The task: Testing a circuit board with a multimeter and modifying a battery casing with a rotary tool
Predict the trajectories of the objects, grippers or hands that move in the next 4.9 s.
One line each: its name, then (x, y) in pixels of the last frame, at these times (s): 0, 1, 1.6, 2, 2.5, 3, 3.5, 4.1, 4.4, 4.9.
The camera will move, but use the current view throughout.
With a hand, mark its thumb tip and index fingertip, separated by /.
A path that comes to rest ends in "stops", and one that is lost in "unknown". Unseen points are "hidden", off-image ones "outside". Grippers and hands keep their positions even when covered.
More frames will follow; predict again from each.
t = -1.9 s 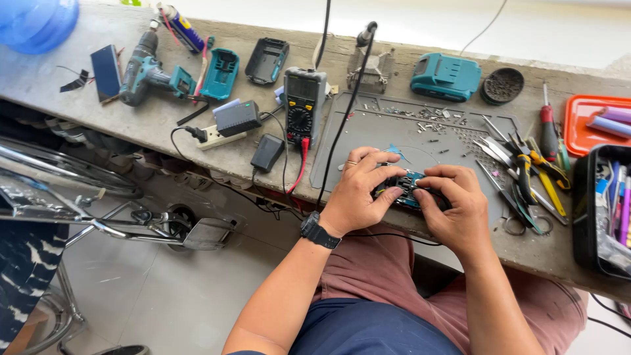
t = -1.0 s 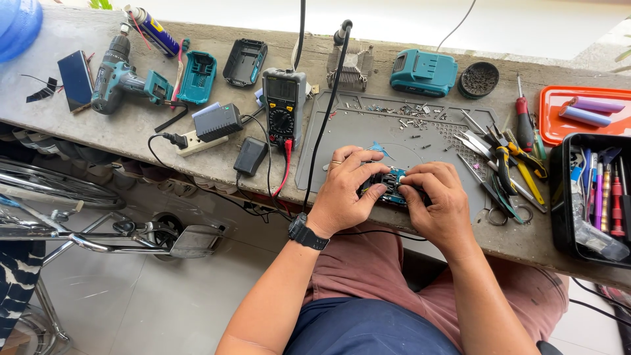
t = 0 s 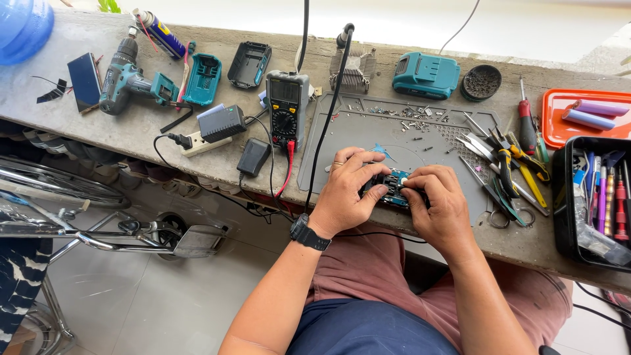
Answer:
red multimeter probe with lead: hidden hidden hidden hidden hidden hidden (290, 216) (314, 245) (306, 312) (331, 279)
black multimeter probe with lead: hidden hidden hidden hidden hidden hidden (285, 223) (312, 265) (304, 301) (326, 277)
black charger cable with barrel plug: hidden hidden (417, 181) (429, 168) (424, 240) (408, 247) stops
left hand: (387, 186)/(389, 174) (388, 189)/(388, 176) (388, 190)/(387, 178) (389, 191)/(387, 177) (362, 215)/(363, 205) (287, 224)/(285, 241) (292, 220)/(295, 219) (321, 287)/(322, 278) (238, 229)/(262, 240) (258, 263)/(293, 258)
right hand: (404, 185)/(408, 184) (407, 186)/(409, 182) (418, 181)/(420, 178) (437, 176)/(439, 172) (421, 266)/(418, 250) (392, 278)/(386, 254) (336, 278)/(327, 266) (303, 252)/(297, 258) (307, 315)/(299, 291) (321, 281)/(316, 271)

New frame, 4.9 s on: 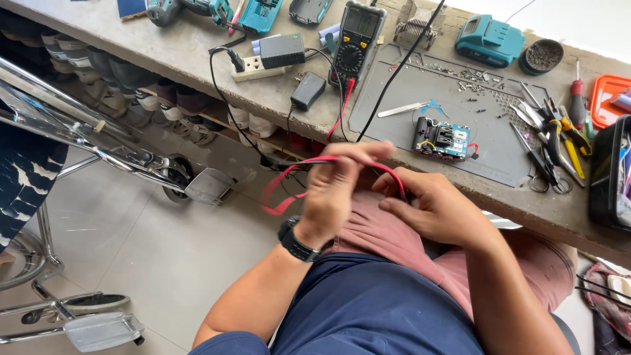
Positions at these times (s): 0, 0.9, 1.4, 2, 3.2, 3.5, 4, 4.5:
red multimeter probe with lead: (402, 192) (507, 118) (514, 130) (516, 134) (491, 127) stops
black multimeter probe with lead: (396, 190) (417, 111) (429, 110) (426, 109) (424, 115) (424, 116) (428, 122) (432, 125)
left hand: (343, 159)/(372, 164) (421, 120)/(424, 115) (442, 118)/(445, 105) (440, 118)/(444, 109) (442, 122)/(442, 117) (443, 123)/(442, 117) (449, 129)/(446, 121) (451, 130)/(449, 123)
right hand: (381, 201)/(376, 192) (497, 112)/(480, 110) (497, 129)/(502, 125) (493, 132)/(505, 124) (473, 127)/(480, 124) stops

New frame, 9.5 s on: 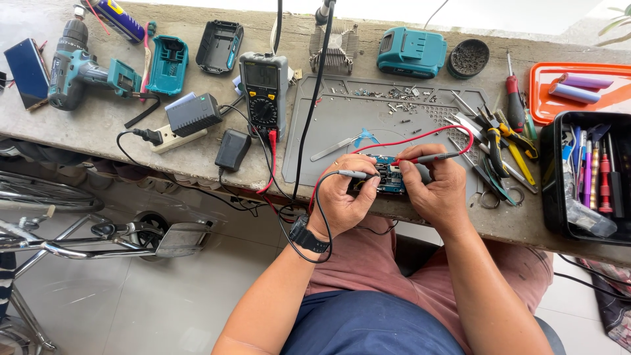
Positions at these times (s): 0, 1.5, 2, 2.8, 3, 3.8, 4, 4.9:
red multimeter probe with lead: (422, 159) (288, 266) (270, 241) hidden hidden hidden hidden hidden
black multimeter probe with lead: (356, 175) (279, 262) (259, 229) hidden hidden hidden hidden hidden
left hand: (379, 176)/(374, 174) (271, 238)/(267, 231) (268, 240)/(261, 222) (369, 182)/(367, 169) (355, 165)/(358, 155) (339, 161)/(355, 154) stops
right hand: (405, 160)/(409, 158) (350, 248)/(344, 237) (433, 197)/(431, 188) (419, 180)/(420, 173) (421, 181)/(420, 174) (387, 198)/(410, 154) stops

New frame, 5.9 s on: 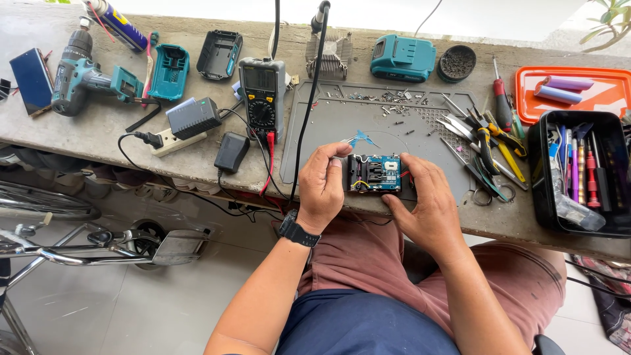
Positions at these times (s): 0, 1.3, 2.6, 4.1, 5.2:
right hand: (385, 195)/(403, 155) (384, 203)/(392, 142) (384, 194)/(400, 144) (383, 196)/(400, 149) (383, 196)/(389, 185)

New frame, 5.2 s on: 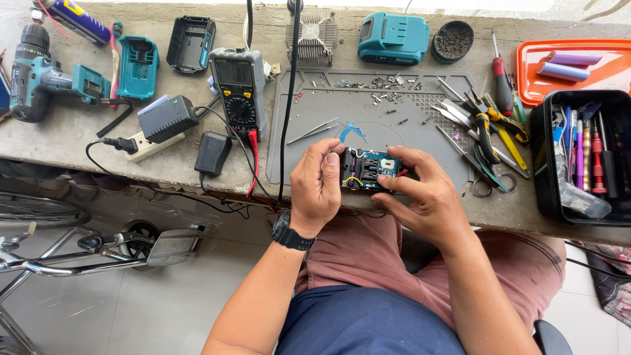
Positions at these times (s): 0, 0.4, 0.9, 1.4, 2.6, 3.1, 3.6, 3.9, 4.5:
right hand: (376, 193)/(382, 181) (377, 194)/(381, 184) (378, 194)/(385, 185) (378, 193)/(386, 185) (373, 190)/(389, 146) (373, 191)/(392, 143) (373, 194)/(398, 138) (371, 200)/(410, 131) (384, 193)/(397, 164)

